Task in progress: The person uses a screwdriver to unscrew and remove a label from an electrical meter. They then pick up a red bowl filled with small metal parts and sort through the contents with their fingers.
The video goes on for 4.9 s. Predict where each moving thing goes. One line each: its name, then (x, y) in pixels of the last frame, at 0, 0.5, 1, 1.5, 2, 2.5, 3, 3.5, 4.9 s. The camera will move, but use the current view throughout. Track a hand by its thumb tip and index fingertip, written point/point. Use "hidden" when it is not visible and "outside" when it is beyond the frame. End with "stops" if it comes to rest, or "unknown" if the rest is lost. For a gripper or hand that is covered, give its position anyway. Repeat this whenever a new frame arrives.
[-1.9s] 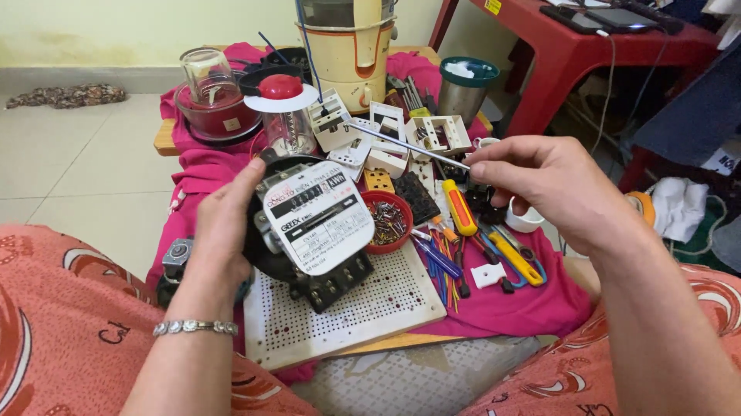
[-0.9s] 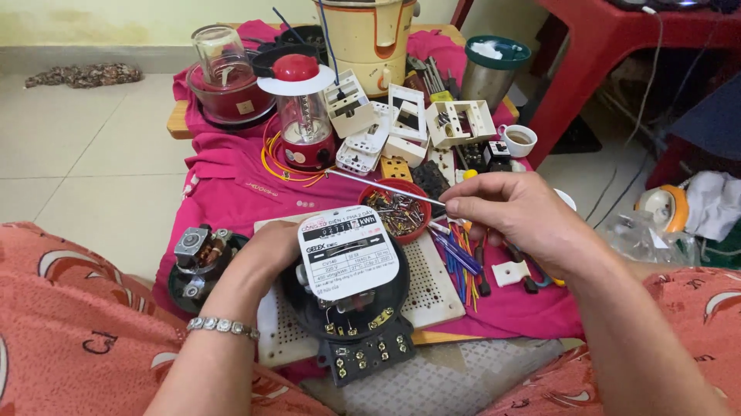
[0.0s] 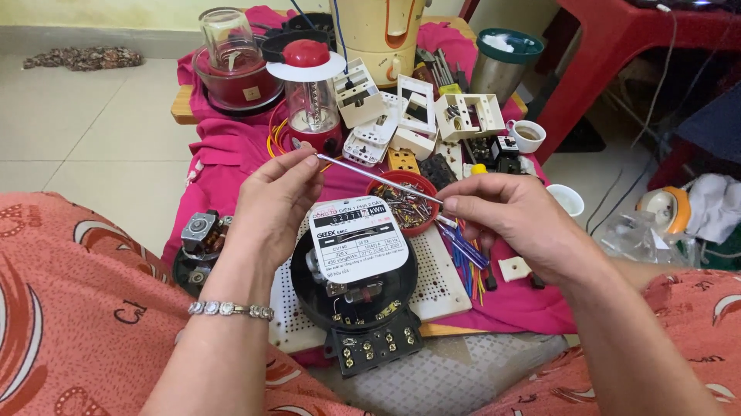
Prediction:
black electric meter with white label: (354, 277) (354, 277) (354, 277) (354, 277) (354, 277) (354, 277) (354, 277) (353, 276) (365, 267)
long screwdriver with red handle: (432, 200) (438, 202) (444, 203) (445, 204) (441, 215) (437, 218) (436, 215) (434, 224) (426, 215)
left hand: (309, 163)/(311, 152) (311, 158)/(320, 153) (314, 163)/(326, 162) (316, 164)/(326, 162) (313, 160)/(325, 163) (311, 160)/(323, 165) (290, 167)/(305, 175) (328, 204)/(304, 232) (330, 199)/(335, 230)
right hand: (453, 206)/(442, 204) (458, 208)/(446, 205) (459, 218)/(452, 207) (460, 219)/(451, 208) (461, 219)/(445, 219) (450, 231)/(437, 219) (450, 227)/(436, 215) (447, 227)/(436, 219) (438, 227)/(423, 216)

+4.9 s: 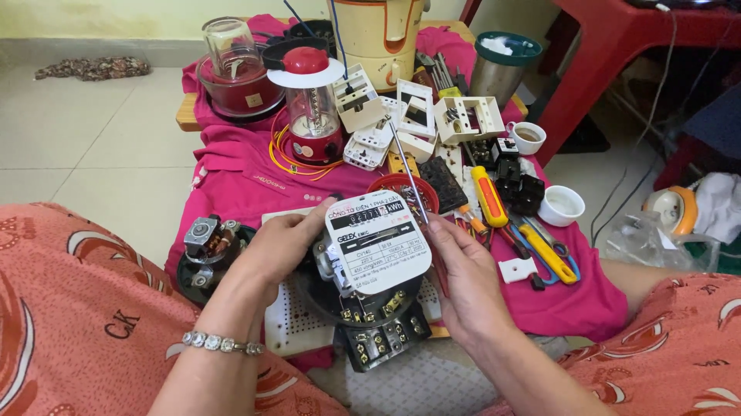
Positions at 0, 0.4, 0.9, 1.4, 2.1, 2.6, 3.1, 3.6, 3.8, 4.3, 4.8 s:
black electric meter with white label: (365, 270) (354, 261) (333, 246) (339, 243) stops
long screwdriver with red handle: (425, 217) (423, 206) (434, 212) (454, 192) (449, 179) (432, 172) (430, 169) (428, 164) (426, 163) stops
left hand: (329, 203)/(335, 234) (312, 175)/(321, 214) (287, 162)/(294, 195) (306, 152)/(311, 190) (294, 154)/(315, 194) (294, 156)/(313, 195) (293, 156)/(314, 195) (293, 156)/(315, 201) stops
right hand: (437, 229)/(422, 219) (429, 212)/(421, 200) (448, 219)/(443, 205) (477, 192)/(468, 182) (469, 174)/(461, 181) (447, 175)/(442, 170) (443, 170)/(439, 163) (444, 166)/(436, 163) (438, 166)/(432, 160) stops

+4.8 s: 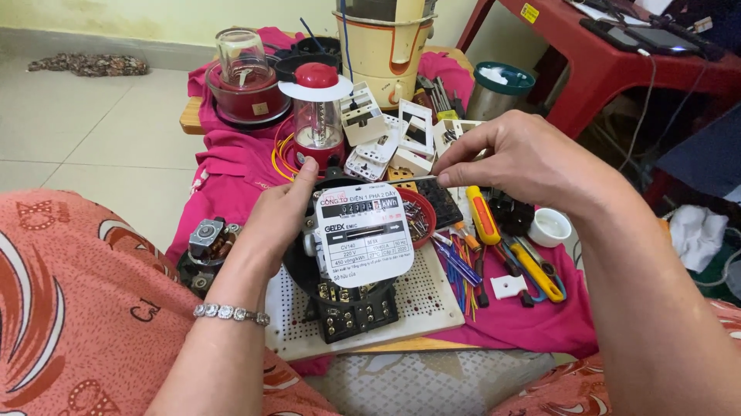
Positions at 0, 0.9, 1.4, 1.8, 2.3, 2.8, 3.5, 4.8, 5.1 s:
black electric meter with white label: (351, 252) (339, 235) (331, 205) (332, 212) (333, 214) (334, 216) (330, 216) (326, 216) (327, 209)
long screwdriver with red handle: (433, 177) (433, 177) (410, 210) (421, 233) (414, 251) (410, 250) (415, 244) (400, 241) (403, 234)
left hand: (308, 164)/(323, 207) (304, 145)/(302, 174) (302, 147)/(284, 138) (310, 159)/(291, 151) (311, 160)/(291, 153) (313, 163)/(292, 151) (308, 161)/(291, 152) (289, 154)/(287, 150) (324, 165)/(288, 149)
right hand: (445, 184)/(438, 174) (449, 193)/(442, 182) (421, 226)/(414, 216) (429, 264)/(419, 229) (433, 245)/(406, 241) (427, 248)/(411, 248) (420, 272)/(426, 249) (407, 256)/(390, 234) (418, 240)/(393, 237)

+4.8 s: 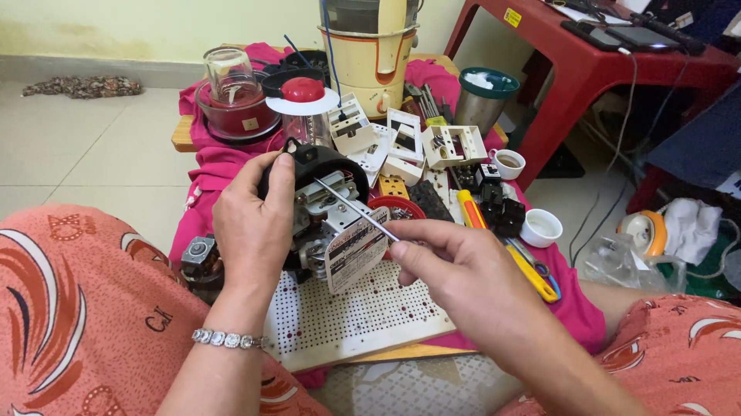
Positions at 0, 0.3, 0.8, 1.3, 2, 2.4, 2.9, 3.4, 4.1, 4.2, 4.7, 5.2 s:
black electric meter with white label: (322, 220) (323, 213) (308, 200) (314, 203) (329, 226) (331, 228) (322, 211) (321, 212) (323, 214) (323, 214) (321, 214) (310, 212)
long screwdriver with red handle: (394, 239) (397, 233) (395, 175) (374, 168) (388, 165) (387, 165) (390, 202) (390, 215) (394, 213) (391, 217) (386, 222) (481, 216)
left hand: (284, 162)/(282, 158) (318, 171)/(283, 158) (276, 135)/(267, 144) (285, 140)/(274, 146) (296, 155)/(296, 175) (299, 156)/(296, 174) (306, 162)/(278, 153) (310, 167)/(286, 153) (302, 157)/(283, 151) (296, 153)/(288, 159) (282, 149)/(284, 168) (297, 163)/(273, 160)
right hand: (401, 253)/(384, 234) (410, 237)/(387, 236) (405, 189)/(395, 175) (385, 178)/(370, 167) (402, 172)/(389, 169) (404, 171)/(386, 169) (402, 212)/(386, 204) (396, 228)/(378, 208) (405, 224)/(383, 211) (404, 232)/(378, 212) (395, 236)/(374, 215) (500, 226)/(481, 207)

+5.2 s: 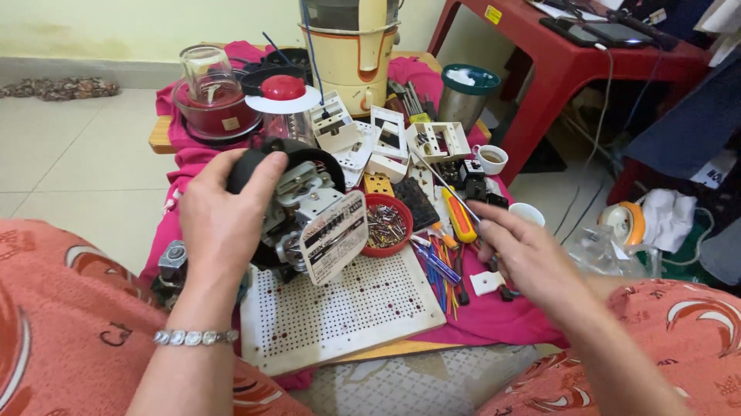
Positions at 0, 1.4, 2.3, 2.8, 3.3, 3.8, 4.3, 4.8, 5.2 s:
black electric meter with white label: (299, 211) (426, 254) (471, 230) (413, 281) (408, 264) (394, 278) stops
long screwdriver with red handle: (472, 215) hidden (376, 206) (376, 206) (376, 206) hidden hidden hidden hidden
red bowl of small metal parts: (382, 224) (382, 224) (315, 201) (294, 185) (294, 193) (306, 190) (337, 182) (339, 184) (315, 191)
left hand: (284, 161)/(259, 158) (376, 173)/(369, 219) (282, 217)/(281, 219) (262, 210)/(264, 208) (267, 214)/(270, 210) (289, 210)/(287, 201) (327, 212)/(326, 204) (328, 208)/(324, 201) (308, 203)/(301, 198)
right hand: (491, 225)/(473, 206) (453, 215)/(433, 225) (507, 220)/(490, 229) (450, 234)/(443, 250) (417, 226)/(425, 250) (438, 222)/(438, 252) (401, 188)/(394, 177) (393, 197)/(385, 185) (406, 181)/(399, 172)

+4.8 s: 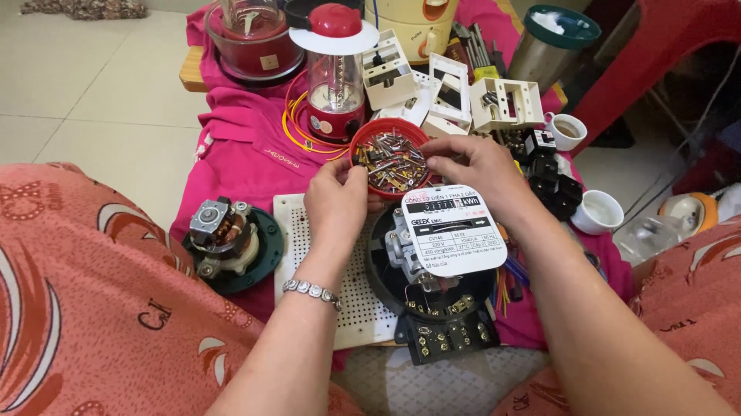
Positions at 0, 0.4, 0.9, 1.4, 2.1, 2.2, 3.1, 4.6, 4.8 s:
red bowl of small metal parts: (393, 158) (367, 152) (380, 155) (385, 153) (392, 160) stops
left hand: (357, 175)/(352, 165) (335, 169)/(326, 161) (353, 175)/(338, 160) (355, 176)/(344, 157) (360, 181)/(348, 167) (361, 181)/(349, 166) stops
right hand: (434, 167)/(425, 152) (453, 150)/(445, 138) (416, 168)/(406, 157) (413, 168)/(409, 158) (427, 155)/(429, 166) (420, 158)/(425, 170) (412, 150)/(412, 139) (418, 152)/(413, 148) (425, 154)/(413, 149)

